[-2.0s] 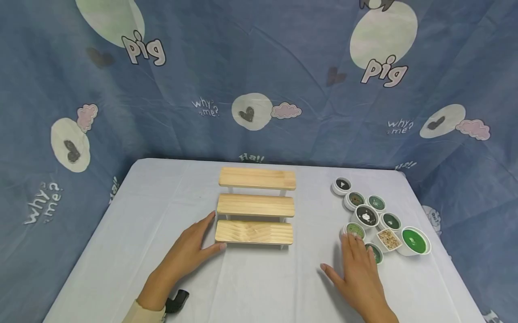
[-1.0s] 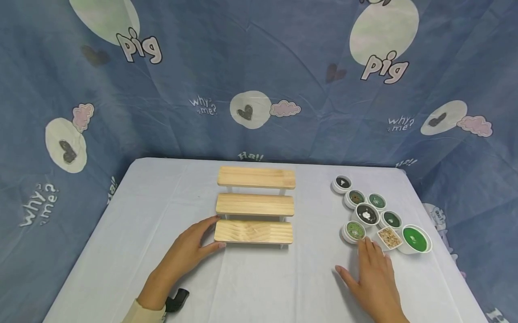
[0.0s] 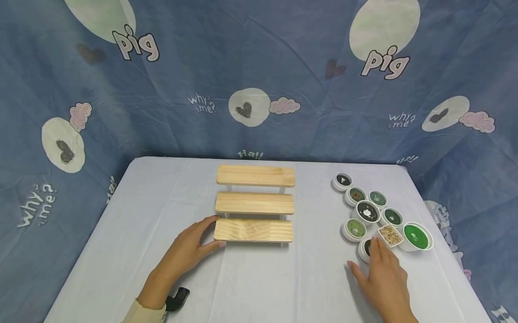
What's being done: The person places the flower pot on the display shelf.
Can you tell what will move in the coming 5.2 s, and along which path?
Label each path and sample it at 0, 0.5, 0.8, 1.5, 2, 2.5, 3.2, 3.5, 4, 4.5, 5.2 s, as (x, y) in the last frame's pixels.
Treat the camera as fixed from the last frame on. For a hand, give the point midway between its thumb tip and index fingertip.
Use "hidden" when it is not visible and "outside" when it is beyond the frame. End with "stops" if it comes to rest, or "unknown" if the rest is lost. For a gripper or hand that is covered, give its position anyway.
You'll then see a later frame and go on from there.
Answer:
small round white pot with dark green top: (369, 249) (369, 249) (369, 249) (369, 249) (368, 251) (363, 249) (345, 242) (338, 237) (329, 229) (318, 218) (305, 197)
right hand: (353, 249) (358, 247) (359, 247) (359, 248) (360, 248) (354, 247) (334, 240) (327, 235) (317, 228) (308, 217) (295, 198)

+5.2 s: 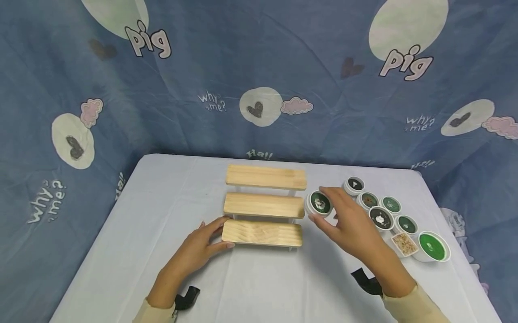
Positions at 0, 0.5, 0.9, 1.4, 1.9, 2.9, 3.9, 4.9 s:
small round white pot with dark green top: (319, 205) (301, 191) (282, 179) (264, 170) (260, 171) (252, 169) (241, 171) (241, 170)
right hand: (307, 203) (290, 188) (271, 177) (253, 169) (248, 170) (242, 166) (233, 170) (279, 185)

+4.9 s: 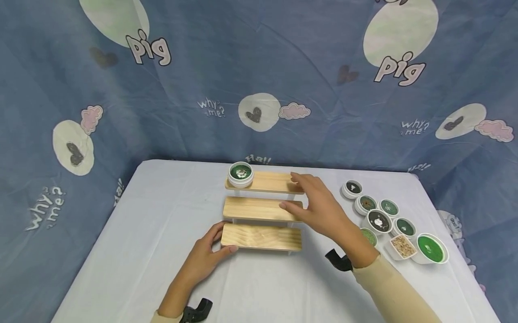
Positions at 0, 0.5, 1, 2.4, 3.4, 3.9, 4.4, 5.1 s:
right hand: (278, 189) (302, 200) (329, 207) (355, 233) (357, 235) stops

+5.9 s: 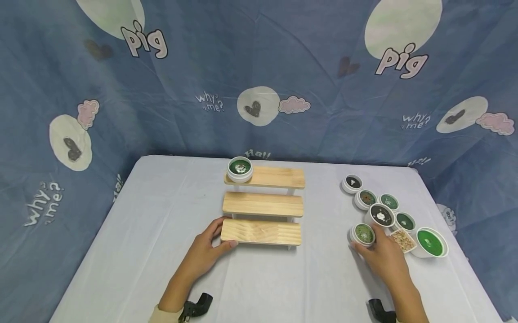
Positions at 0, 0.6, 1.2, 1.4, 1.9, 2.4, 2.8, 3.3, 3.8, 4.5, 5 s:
small round white pot with light green top: (363, 235) (363, 235) (363, 236) (362, 235) (362, 235) (361, 235) (357, 235) (353, 234) (351, 235) (337, 238) (324, 237)
right hand: (353, 234) (353, 233) (353, 234) (352, 233) (352, 233) (352, 233) (348, 235) (343, 233) (341, 234) (326, 237) (314, 236)

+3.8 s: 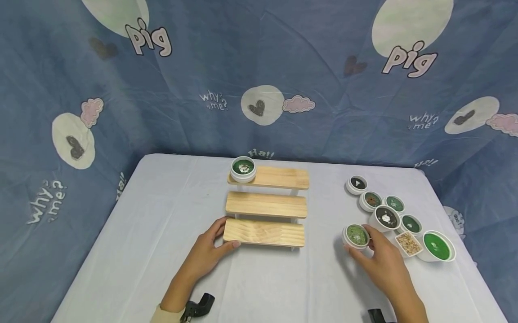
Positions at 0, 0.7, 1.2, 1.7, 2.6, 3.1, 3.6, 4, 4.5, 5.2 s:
small round white pot with light green top: (356, 237) (342, 240) (328, 239) (317, 235) (295, 222) (295, 208) (298, 196) (297, 187) (296, 178) (279, 171)
right hand: (346, 236) (330, 239) (318, 237) (306, 234) (286, 222) (285, 208) (289, 197) (288, 187) (287, 179) (271, 170)

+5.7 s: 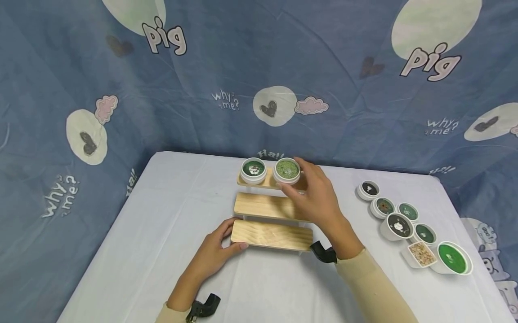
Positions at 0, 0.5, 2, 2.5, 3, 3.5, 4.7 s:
right hand: (279, 171) (280, 171) (309, 194) (326, 216) (354, 226) (389, 237) (405, 247)

